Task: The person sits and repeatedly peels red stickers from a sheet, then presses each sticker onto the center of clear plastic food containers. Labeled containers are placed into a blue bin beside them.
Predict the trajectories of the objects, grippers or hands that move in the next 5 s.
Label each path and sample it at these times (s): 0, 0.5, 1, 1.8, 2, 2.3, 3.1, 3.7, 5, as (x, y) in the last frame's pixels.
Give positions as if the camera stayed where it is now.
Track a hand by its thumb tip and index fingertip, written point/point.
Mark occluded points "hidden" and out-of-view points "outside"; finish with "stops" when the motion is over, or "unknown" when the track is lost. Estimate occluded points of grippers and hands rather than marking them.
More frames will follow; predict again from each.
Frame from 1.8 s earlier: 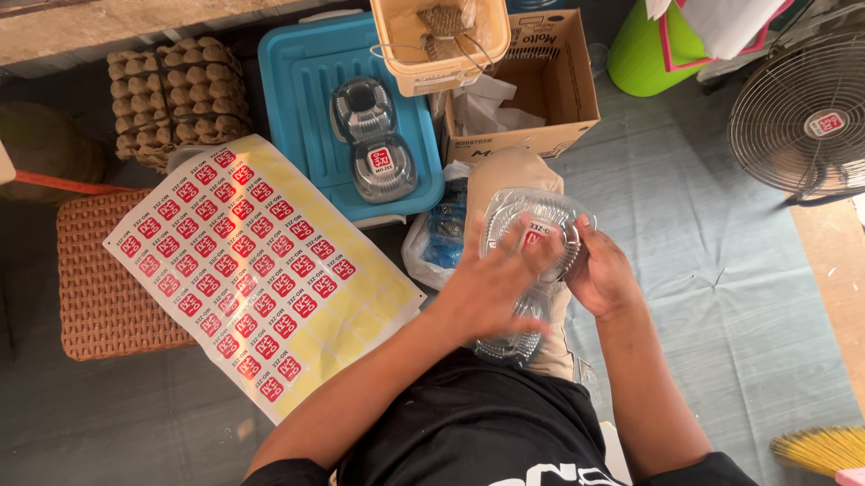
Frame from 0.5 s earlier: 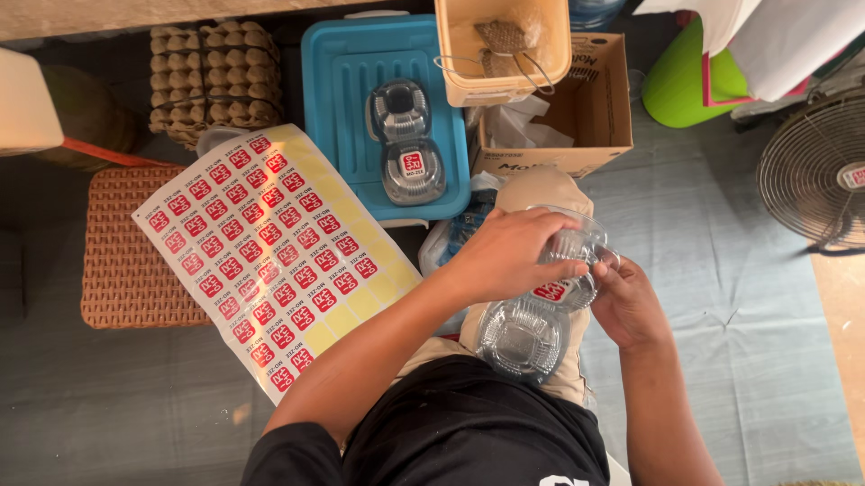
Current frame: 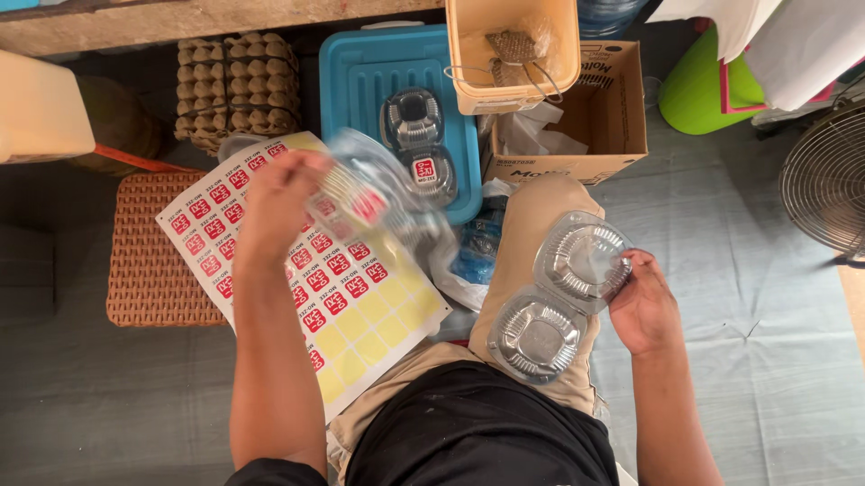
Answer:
clear plastic clamshell container with red label: (385, 203) (377, 107) (450, 192) (518, 337) (556, 306) (561, 316) (557, 316) (561, 315) (559, 327)
left hand: (322, 162)/(330, 164) (357, 159)/(356, 158) (385, 208)/(389, 203) (500, 216)/(491, 224) (575, 217)/(560, 226) (619, 228)/(606, 240) (596, 276)/(584, 245) (593, 291)/(588, 227) (592, 305)/(582, 290)
right hand: (638, 257)/(630, 254) (642, 267)/(638, 245) (640, 261)/(625, 245) (653, 260)/(620, 258) (642, 257)/(603, 264) (632, 272)/(604, 268) (623, 294)/(604, 284) (620, 281)/(608, 277) (625, 315)/(601, 296)

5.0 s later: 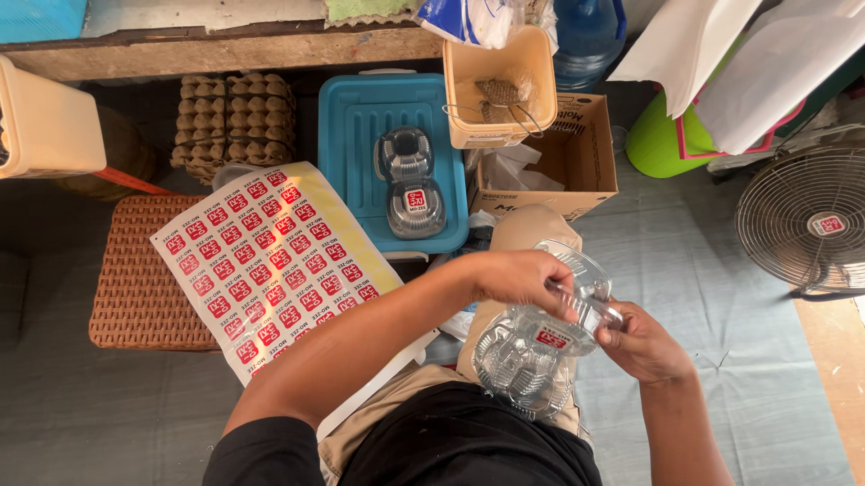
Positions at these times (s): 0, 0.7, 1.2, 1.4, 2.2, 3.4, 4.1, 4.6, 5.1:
clear plastic clamshell container with red label: (543, 344) (540, 335) (538, 336) (539, 344) (531, 340) (528, 346) (543, 366) stops
left hand: (574, 320)/(564, 309) (579, 310)/(575, 265) (574, 318)/(568, 273) (573, 315)/(577, 293) (633, 348)/(608, 309) (627, 382)/(626, 361) (601, 409)/(627, 334) (598, 411)/(622, 345) (593, 413)/(625, 354)
right hand: (604, 334)/(582, 317) (594, 312)/(587, 311) (590, 315)/(583, 312) (634, 308)/(583, 313) (651, 321)/(639, 328) (643, 348)/(619, 334) (646, 347)/(608, 328) stops

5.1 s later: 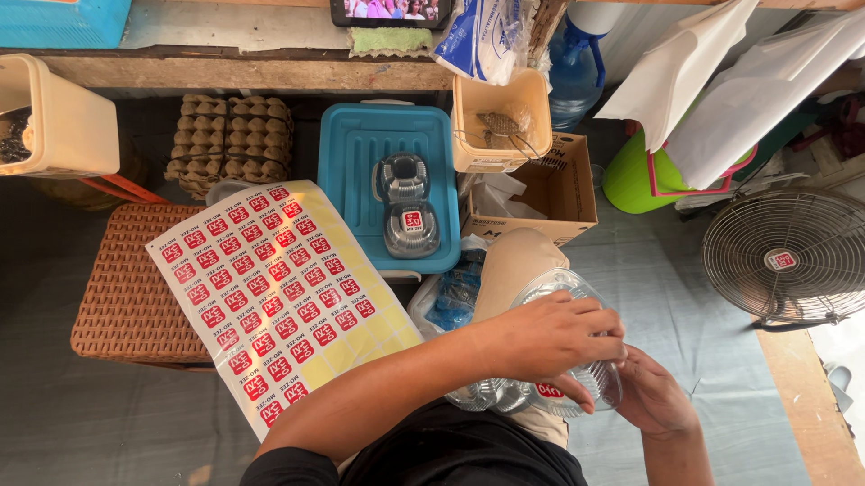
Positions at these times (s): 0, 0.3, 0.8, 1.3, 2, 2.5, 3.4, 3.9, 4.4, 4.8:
clear plastic clamshell container with red label: (534, 381) (533, 381) (522, 379) (529, 376) (542, 344) (563, 378) (480, 310) (441, 279) (372, 174) (407, 202)
stack of clear plastic clamshell containers: (535, 343) (534, 343) (538, 339) (536, 341) (549, 344) (551, 341) (537, 337) (562, 349) stops
left hand: (587, 417)/(615, 361) (587, 421)/(604, 360) (616, 419)/(596, 349) (623, 378)/(581, 332) (570, 260)/(547, 284) (584, 358)/(572, 349) (638, 453)/(622, 442) (397, 212)/(404, 218) (345, 218)/(345, 213) (425, 232)/(419, 232)
right hand: (624, 359)/(595, 347) (622, 360)/(596, 351) (623, 350)/(589, 335) (625, 362)/(579, 322) (605, 317)/(618, 289) (616, 300)/(612, 282) (589, 291)/(582, 278) (614, 298)/(609, 282) (619, 305)/(610, 288) (624, 306)/(606, 289)

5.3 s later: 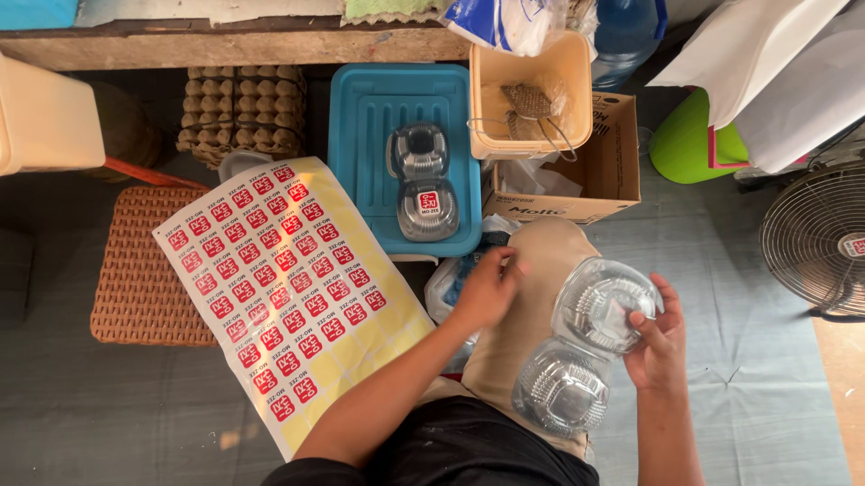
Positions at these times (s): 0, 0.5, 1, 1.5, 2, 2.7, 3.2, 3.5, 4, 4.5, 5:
stack of clear plastic clamshell containers: (584, 348) (557, 344) (562, 337) (565, 336) (558, 340) (568, 335) stops
clear plastic clamshell container: (584, 347) (557, 342) (562, 336) (565, 335) (557, 338) (568, 333) stops
left hand: (523, 264)/(513, 247) (525, 357)/(509, 321) (288, 393)/(273, 379) (332, 394)/(314, 381) (329, 392)/(318, 388) (297, 396)/(259, 394) (308, 413)/(252, 390) (322, 398)/(260, 385) (335, 375)/(304, 362) (351, 386)/(325, 368) (340, 381)/(328, 369)
right hand: (633, 314)/(653, 276) (591, 299)/(601, 269) (593, 290)/(598, 269) (594, 291)/(600, 267) (587, 291)/(595, 266) (595, 290)/(602, 265) stops

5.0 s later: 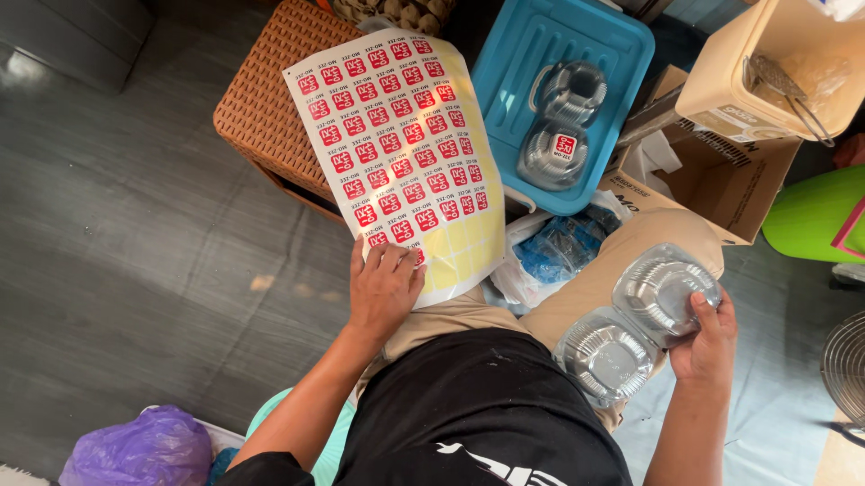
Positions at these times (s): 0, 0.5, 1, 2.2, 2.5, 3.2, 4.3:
stack of clear plastic clamshell containers: (637, 327) (619, 328) (616, 326) (662, 335) (664, 334) (708, 327) (702, 335)
clear plastic clamshell container: (637, 325) (620, 326) (616, 325) (663, 332) (666, 332) (713, 325) (717, 333)
sheet of red stickers: (401, 165) (402, 171) (411, 183) (406, 166) stops
red and white logo sticker: hidden hidden (398, 254) (704, 320) (698, 298) (714, 323) (731, 344)
left hand: (422, 268)/(416, 253) (418, 254)/(408, 256) (383, 237)/(381, 249) (675, 298)/(650, 277) (670, 302)/(678, 278) (671, 316)/(667, 322) (715, 337)/(677, 278)
right hand: (695, 297)/(704, 280) (681, 297)/(694, 281) (680, 296)/(692, 280) (714, 330)/(765, 307) (719, 328)/(767, 307) (744, 342)/(817, 347) (728, 346)/(819, 346)

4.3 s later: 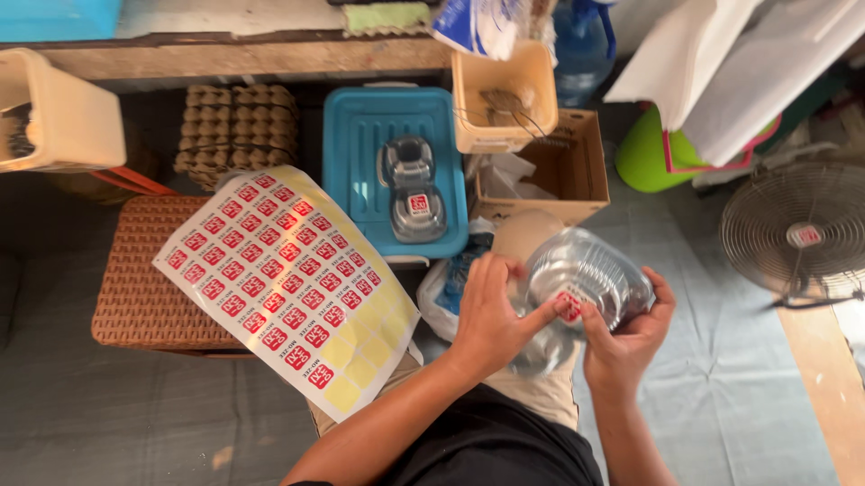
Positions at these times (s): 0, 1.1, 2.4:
stack of clear plastic clamshell containers: (568, 305) (542, 332) (549, 330)
clear plastic clamshell container: (570, 300) (542, 330) (435, 247)
red and white logo sticker: (569, 306) (546, 304) (413, 267)
left hand: (565, 305)/(519, 274) (547, 291)/(530, 234) (364, 251)/(369, 252)
right hand: (585, 304)/(644, 270) (597, 281)/(580, 258) (599, 272)/(580, 272)

